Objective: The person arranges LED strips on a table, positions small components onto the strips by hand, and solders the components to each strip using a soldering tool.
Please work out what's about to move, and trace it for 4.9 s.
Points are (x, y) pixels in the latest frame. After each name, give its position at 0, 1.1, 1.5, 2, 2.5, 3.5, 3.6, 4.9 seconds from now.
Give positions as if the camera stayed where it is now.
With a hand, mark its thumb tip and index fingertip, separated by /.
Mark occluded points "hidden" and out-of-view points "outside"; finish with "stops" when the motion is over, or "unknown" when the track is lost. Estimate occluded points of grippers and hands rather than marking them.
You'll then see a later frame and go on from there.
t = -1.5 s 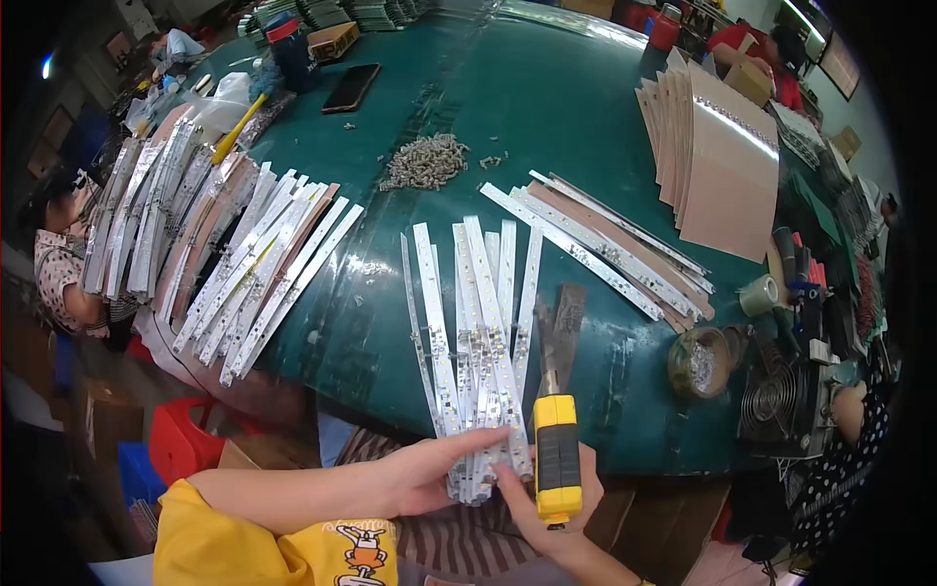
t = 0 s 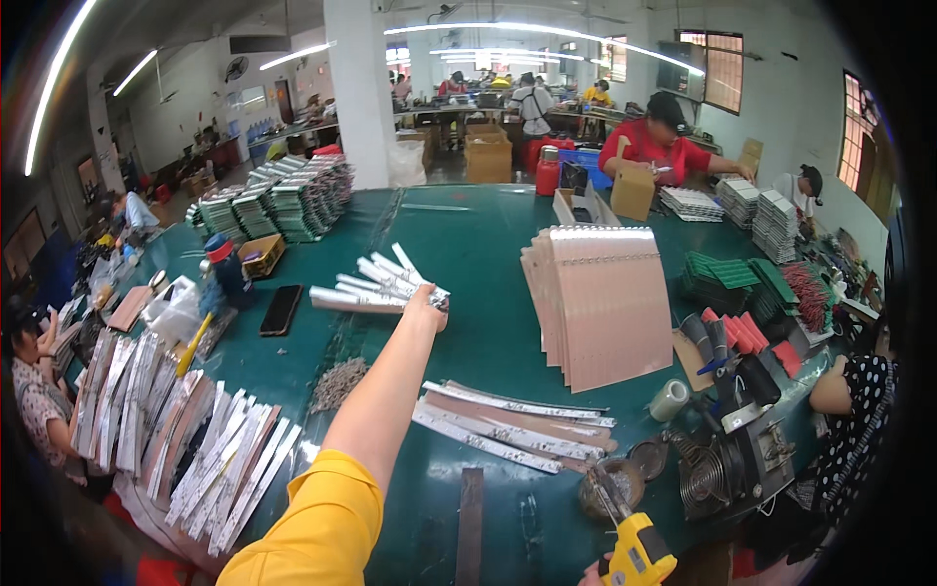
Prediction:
yellow soldering gun: (637, 549) (666, 550) (666, 547) (662, 577) (664, 582) (667, 582) (668, 583) hidden
bundle of white LED strips: (381, 287) (412, 310) (409, 315) (402, 310) stops
bundle of white and copper LED strips: (512, 426) (512, 426) (512, 426) (512, 426) (512, 426) (516, 420) (517, 419) (493, 475)
left hand: (435, 277)/(431, 284) (433, 266)/(434, 266) (422, 290)/(420, 287) (444, 318)/(442, 304) (484, 443)/(490, 427) (490, 439)/(500, 399) (491, 441)/(501, 403) (460, 530)/(474, 473)
right hand: (587, 575)/(598, 561) (614, 574)/(633, 551) (613, 570)/(630, 546) outside/(633, 574) stops

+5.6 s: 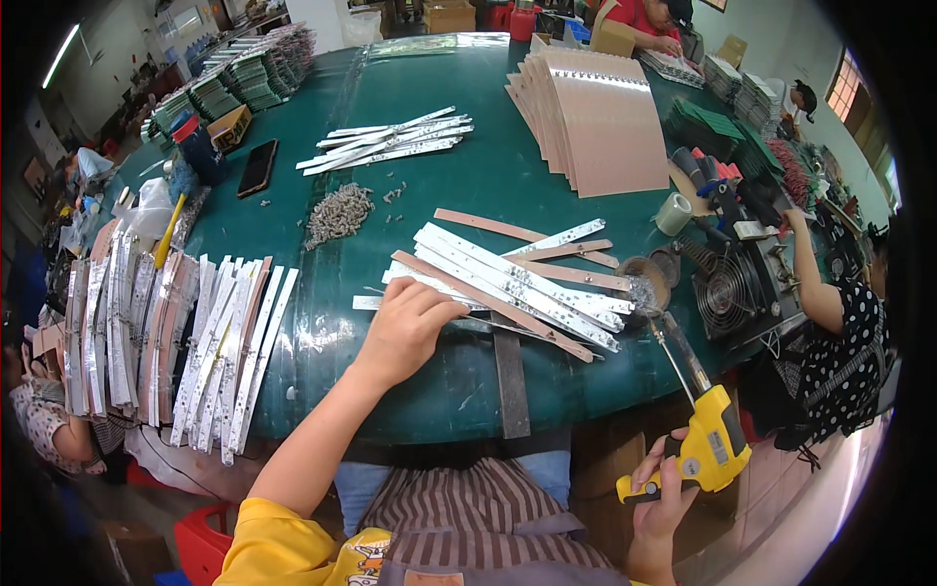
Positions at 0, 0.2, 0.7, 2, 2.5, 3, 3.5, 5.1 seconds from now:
yellow soldering gun: (713, 432) (706, 437) (692, 430) (686, 409) (692, 410) (688, 410) (684, 401) (618, 486)
white LED strip with copper back: (471, 321) (475, 338) (484, 370) (469, 391) stops
white LED strip with copper back: (495, 305) (495, 305) (495, 305) (498, 340) (488, 347) (476, 336) stops
small grey component: hidden hidden hidden hidden hidden hidden (392, 223) (468, 401)
left hand: (441, 320)/(458, 312) (442, 328)/(456, 327) (468, 363)/(470, 355) (486, 344)/(498, 332) (493, 351)/(489, 345) (395, 215)/(385, 199) (387, 225)/(388, 221) (466, 412)/(463, 402)
right hand: (665, 460)/(679, 433) (658, 463)/(672, 436) (645, 461)/(656, 430) (638, 446)/(646, 413) (643, 447)/(651, 415) (637, 448)/(646, 412) (641, 441)/(644, 408) (579, 510)/(570, 486)

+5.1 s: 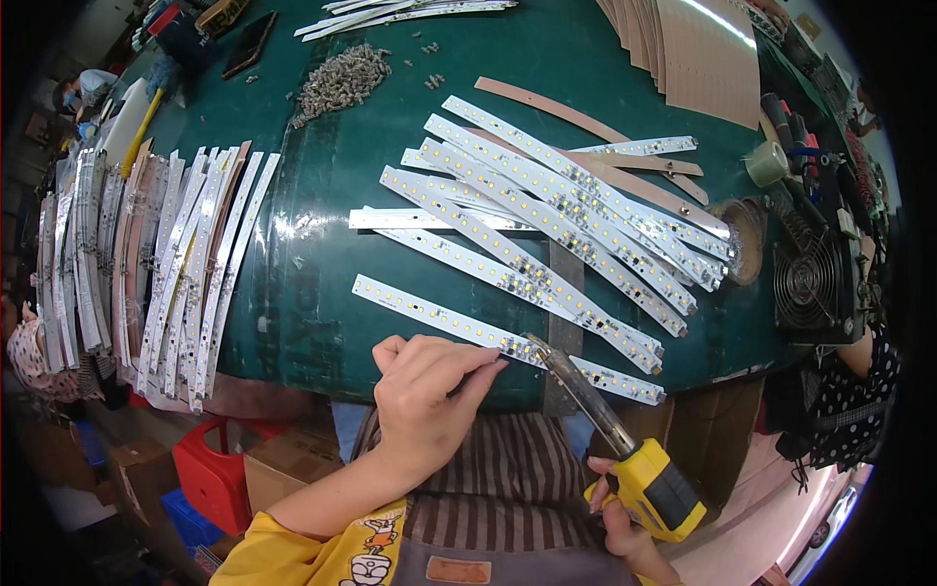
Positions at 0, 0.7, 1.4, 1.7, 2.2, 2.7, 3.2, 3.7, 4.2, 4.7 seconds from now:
yellow soldering gun: (649, 481) (642, 477) (641, 475) (665, 474) (712, 444) (719, 447) (718, 450) (697, 454) (696, 456) (685, 458)
small grey component: hidden hidden hidden hidden hidden hidden (480, 222) (500, 281) (506, 281) (510, 286)
left hand: (493, 364)/(492, 354) (489, 367)/(485, 359) (487, 368)/(487, 361) (488, 366)/(486, 361) (443, 283)/(441, 278) (438, 94)/(423, 89) (475, 234)/(478, 219) (492, 301)/(488, 290) (483, 298)/(484, 292) (486, 306)/(488, 293)
right hand: (602, 503)/(595, 463) (609, 495)/(608, 478) (601, 496)/(597, 482) (629, 500)/(623, 456) (675, 465)/(679, 423) (680, 466)/(682, 430) (683, 471)/(684, 429) (659, 480)/(657, 435) (658, 479)/(654, 437) (650, 481)/(644, 438)

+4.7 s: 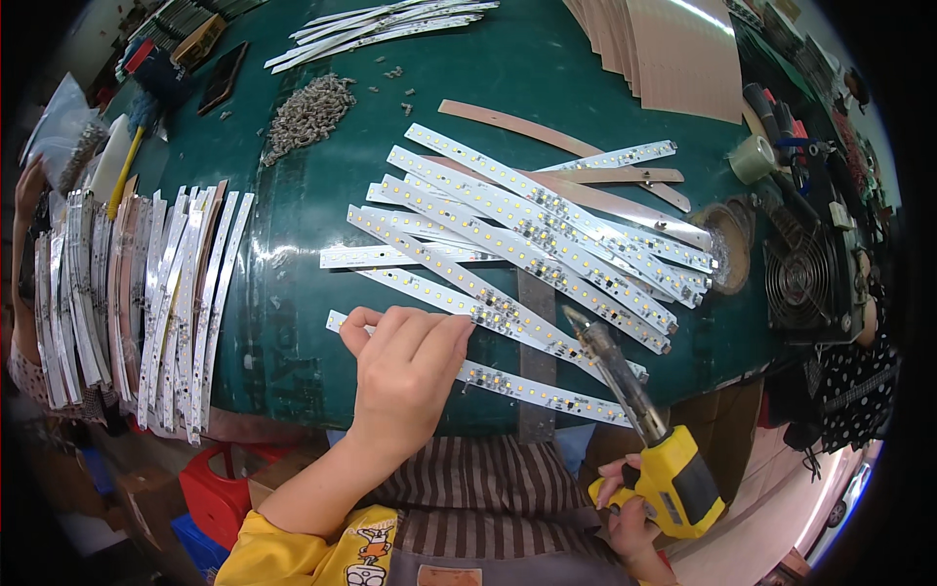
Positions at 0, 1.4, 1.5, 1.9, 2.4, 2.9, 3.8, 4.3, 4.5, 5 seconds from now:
yellow soldering gun: (675, 473) (634, 446) (637, 441) (643, 441) (720, 406) (612, 398) (638, 379) (681, 393) (685, 403) (683, 431)
white LED strip with copper back: (485, 315) (485, 315) (485, 315) (485, 315) (485, 315) (469, 314) (464, 337) stops
small grey component: (473, 322) (455, 327) (455, 328) (455, 330) (443, 334) stops
small grey component: hidden hidden hidden hidden hidden hidden hidden hidden (374, 134) (465, 313)
left hand: (460, 335)/(459, 324) (464, 340)/(460, 334) (464, 340)/(460, 334) (462, 341)/(460, 337) (419, 324)/(435, 303) (437, 316)/(448, 293) (412, 117)/(397, 114) (402, 129)/(391, 125) (368, 137)/(360, 133) (450, 322)/(455, 307)
right hand: (637, 499)/(632, 454) (595, 469)/(595, 451) (597, 473)/(598, 453) (603, 475)/(603, 442) (625, 431)/(688, 401) (605, 409)/(639, 369) (609, 394)/(646, 369) (629, 406)/(671, 376) (606, 438)/(668, 396) (589, 441)/(639, 415)

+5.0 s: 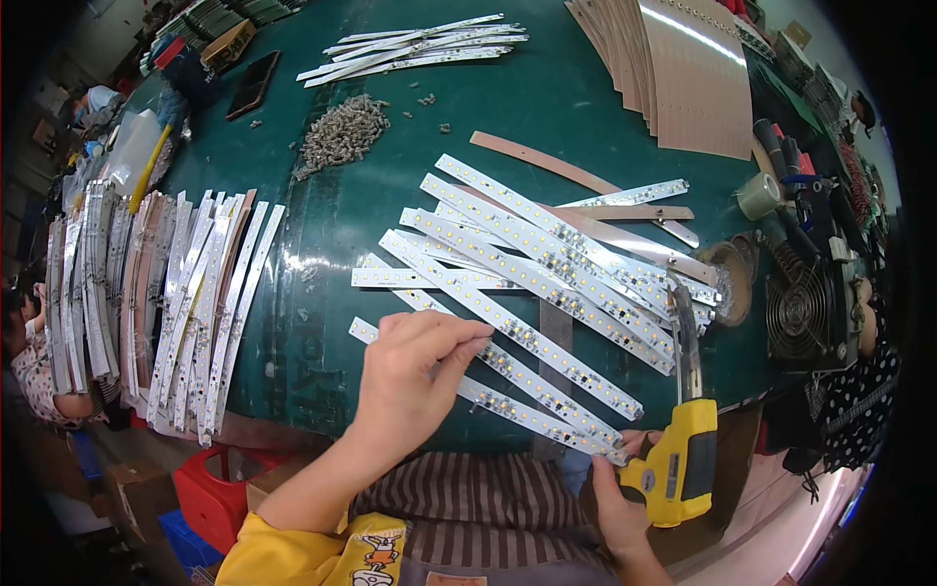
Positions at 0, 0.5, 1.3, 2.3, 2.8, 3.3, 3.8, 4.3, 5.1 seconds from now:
yellow soldering gun: (684, 451) (646, 481) (704, 447) (697, 420) (685, 443) (658, 441) (645, 446) (697, 439) (655, 441)
white LED strip with copper back: (485, 397) (463, 408) (468, 412) (468, 412) (468, 412) (468, 412) (468, 412) (468, 412) (450, 394)
small grey component: (489, 335) (493, 329) (600, 470) (600, 463) (500, 334) (501, 337) (501, 338) (503, 335) (483, 332)
left hand: (474, 343)/(481, 329) (488, 340)/(490, 328) (571, 478)/(579, 470) (578, 478)/(586, 460) (486, 346)/(484, 333) (487, 351)/(489, 334) (489, 347)/(489, 340) (489, 346)/(488, 336) (500, 457)/(525, 429)
right hand: (594, 460)/(642, 436) (565, 484)/(604, 463) (601, 476)/(657, 425) (602, 466)/(645, 407) (650, 474)/(647, 432) (629, 472)/(635, 439) (615, 474)/(616, 447) (649, 462)/(661, 424) (603, 442)/(634, 422)

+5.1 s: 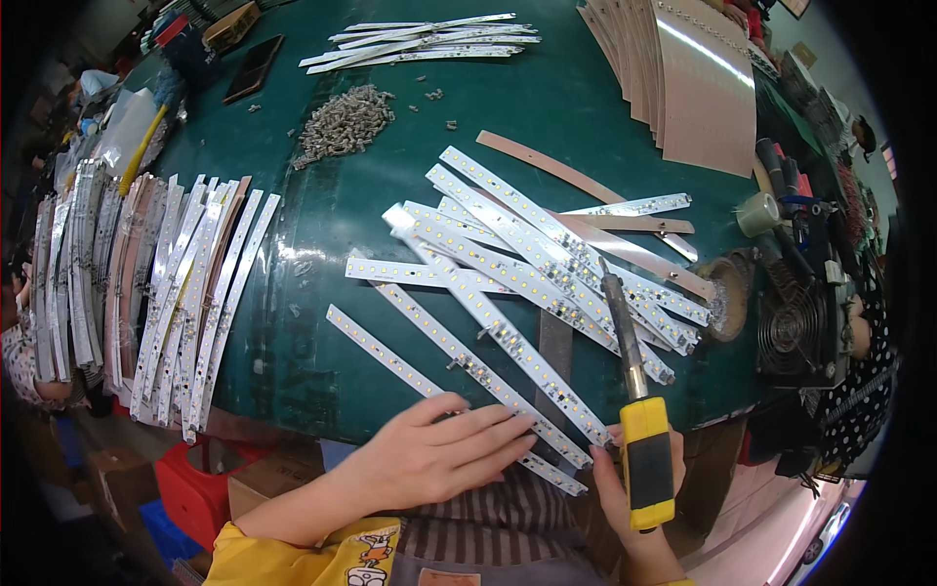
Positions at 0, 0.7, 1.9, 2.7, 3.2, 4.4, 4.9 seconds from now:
yellow soldering gun: (646, 451) (662, 449) (735, 410) (720, 432) (716, 437) (677, 462) (655, 465)
bundle of white and copper LED strips: (568, 255) (568, 255) (578, 270) (552, 269) (542, 269) stops
white LED strip with copper back: (444, 398) (445, 392) (355, 364) stops
white LED strip with copper back: (471, 365) (452, 359) (375, 327) stops
white LED strip with copper back: (501, 330) (490, 332) (421, 348) stops
white LED strip with copper back: hidden hidden (540, 302) (506, 318) (494, 345) stops
small grey component: hidden hidden hidden hidden hidden (474, 326) (484, 346)
left hand: (492, 464)/(519, 436) (511, 446)/(537, 415) (492, 300)/(544, 262) (467, 340)/(505, 316) (468, 359)/(482, 340) (465, 337)/(463, 322) (471, 358)/(468, 349)
right hand: (594, 451)/(626, 432) (590, 465)/(613, 446) (672, 425)/(719, 387) (657, 445)/(681, 412) (647, 456)/(669, 417) (642, 487)/(642, 450) (608, 491)/(614, 455)

